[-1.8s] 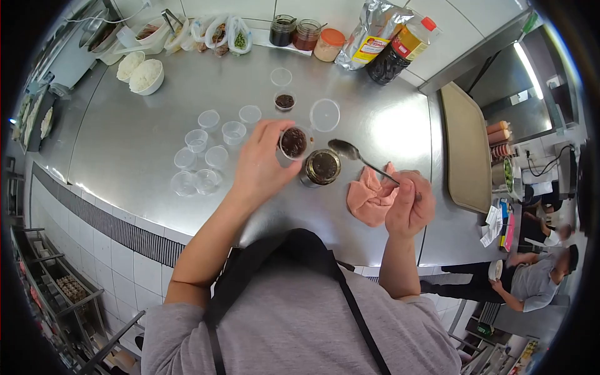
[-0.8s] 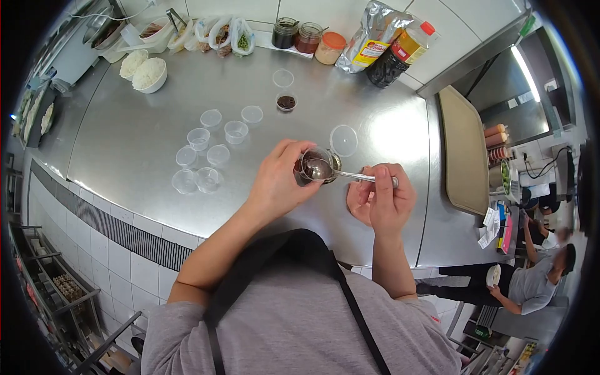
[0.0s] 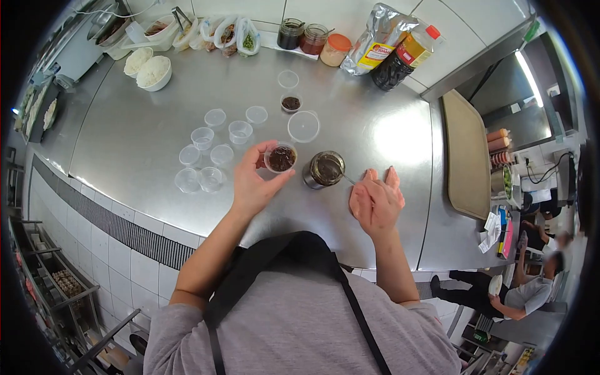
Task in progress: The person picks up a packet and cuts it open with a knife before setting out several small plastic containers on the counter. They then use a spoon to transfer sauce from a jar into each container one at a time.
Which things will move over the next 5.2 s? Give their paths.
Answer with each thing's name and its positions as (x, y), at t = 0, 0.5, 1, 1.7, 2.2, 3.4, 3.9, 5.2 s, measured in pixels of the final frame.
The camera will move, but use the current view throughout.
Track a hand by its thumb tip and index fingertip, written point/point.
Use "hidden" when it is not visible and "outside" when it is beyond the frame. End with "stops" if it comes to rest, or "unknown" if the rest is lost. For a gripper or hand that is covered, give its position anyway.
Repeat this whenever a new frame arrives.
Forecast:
metal spoon: (348, 179) (351, 179) (351, 171) (360, 175) (360, 167) (352, 196) (356, 170) (330, 185)
small clear lidded plastic cup: (280, 158) (308, 126) (318, 122) stops
small clear lidded plastic cup: (240, 132) (240, 132) (240, 132) (291, 157) (298, 164) (290, 168) (289, 169) (301, 175)
left hand: (290, 170)/(275, 141) (312, 135)/(304, 111) (245, 137)/(236, 113) (299, 171)/(285, 141) (307, 179)/(295, 150) (300, 180)/(288, 151) (298, 181)/(286, 152) (309, 189)/(299, 157)
right hand: (363, 184)/(363, 187) (371, 183)/(368, 184) (364, 173)/(366, 172) (382, 168)/(372, 174) (390, 165)/(380, 169) (379, 182)/(371, 185) (379, 168)/(371, 169) (334, 195)/(338, 189)

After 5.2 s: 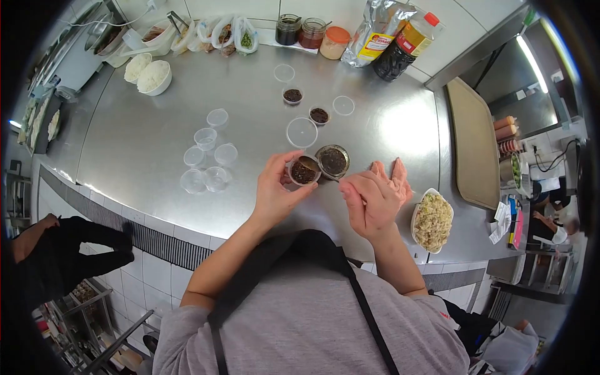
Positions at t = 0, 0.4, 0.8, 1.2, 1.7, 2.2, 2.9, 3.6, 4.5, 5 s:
metal spoon: (332, 180) (331, 179) (352, 164) (357, 165) (361, 163) (335, 174) (374, 157) (353, 167) (363, 164) (365, 162)
small clear lidded plastic cup: (304, 171) (304, 172) (303, 171) (302, 168) (301, 168) (305, 169) (264, 123) (266, 118) stops
small clear lidded plastic cup: (217, 179) (217, 179) (217, 179) (217, 179) (217, 179) (217, 179) (217, 179) (212, 180) (273, 164) (295, 169)
left hand: (313, 185)/(301, 153) (314, 186)/(303, 154) (314, 185)/(303, 152) (311, 182)/(301, 151) (308, 183)/(297, 151) (313, 183)/(302, 150) (272, 128)/(254, 109) (217, 191)/(210, 181) (287, 176)/(271, 145) (306, 182)/(293, 144)
right hand: (336, 189)/(340, 183) (338, 187)/(341, 182) (380, 159)/(372, 163) (373, 165)/(374, 166) (392, 155)/(381, 160) (352, 174)/(348, 176) (410, 153)/(400, 158) (362, 161)/(361, 168) (394, 156)/(383, 162) (396, 155)/(385, 161)

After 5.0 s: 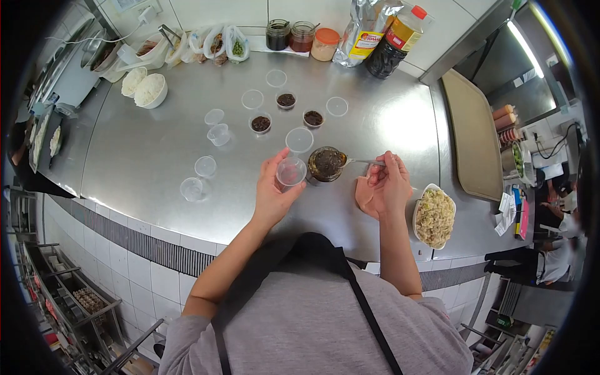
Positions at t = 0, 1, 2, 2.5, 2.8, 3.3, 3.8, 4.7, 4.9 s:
metal spoon: (360, 161) (356, 162) (357, 163) (319, 185) (313, 187) (316, 187) (351, 163) (331, 164) (335, 171)
small clear lidded plastic cup: (291, 172) (295, 174) (294, 173) (293, 176) (294, 177) (294, 177) (281, 159) (287, 141) (287, 141)
left hand: (302, 185)/(286, 148) (305, 186)/(293, 156) (305, 184)/(292, 155) (304, 187)/(291, 155) (305, 187)/(292, 155) (305, 188)/(292, 156) (292, 169)/(276, 143) (205, 150)/(191, 139) (231, 145)/(219, 131)
right hand: (391, 152)/(380, 159) (371, 169)/(370, 168) (387, 156)/(378, 161) (326, 198)/(329, 189) (324, 199)/(327, 192) (325, 199)/(327, 193) (387, 158)/(376, 162) (337, 169)/(340, 167) (345, 171)/(346, 170)

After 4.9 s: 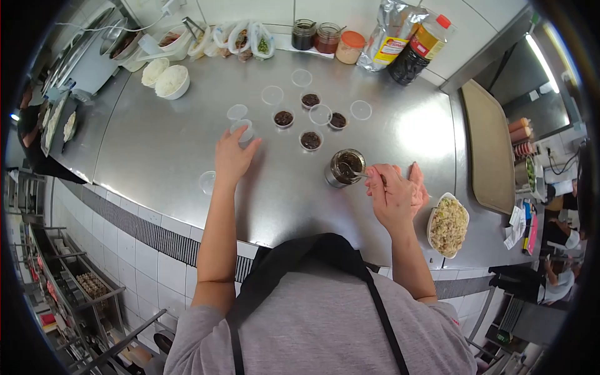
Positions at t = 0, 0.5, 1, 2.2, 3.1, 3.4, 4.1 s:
metal spoon: (359, 174) (367, 172) (375, 171) (353, 186) (371, 169) (376, 167) (358, 182)
small clear lidded plastic cup: (242, 130) (264, 147) (302, 164) (324, 174) (308, 172) (314, 172) (323, 178)
left hand: (254, 141)/(242, 126) (273, 162)/(251, 138) (307, 180)/(292, 150) (327, 189)/(317, 157) (316, 186)/(303, 157) (320, 187)/(308, 157) (327, 194)/(317, 161)
right hand: (370, 175)/(370, 174) (376, 168)/(373, 172) (402, 165)/(394, 171) (360, 200)/(364, 193) (386, 160)/(380, 166) (408, 159)/(399, 166) (370, 192)/(372, 187)

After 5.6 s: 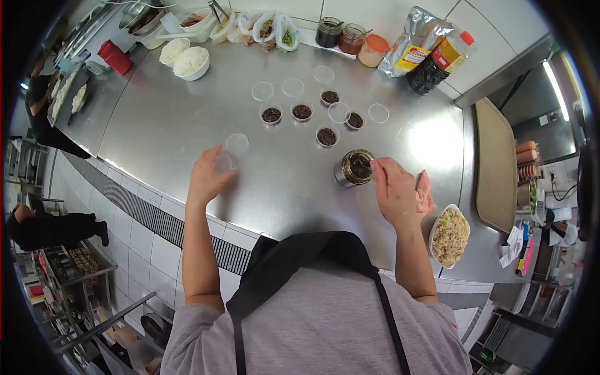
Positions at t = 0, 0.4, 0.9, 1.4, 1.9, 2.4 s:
metal spoon: (368, 165) (379, 166) (379, 172) (385, 173) (365, 174) (351, 184)
small clear lidded plastic cup: (224, 163) (230, 162) (305, 163) (333, 169) stops
left hand: (232, 172)/(221, 147) (240, 152)/(231, 143) (312, 177)/(300, 143) (335, 184)/(318, 145) (336, 185)/(320, 146) (337, 188)/(322, 149)
right hand: (373, 165)/(375, 169) (390, 163)/(391, 164) (402, 164)/(392, 170) (415, 169)/(405, 175) (387, 172)/(382, 174) (361, 191)/(363, 187)

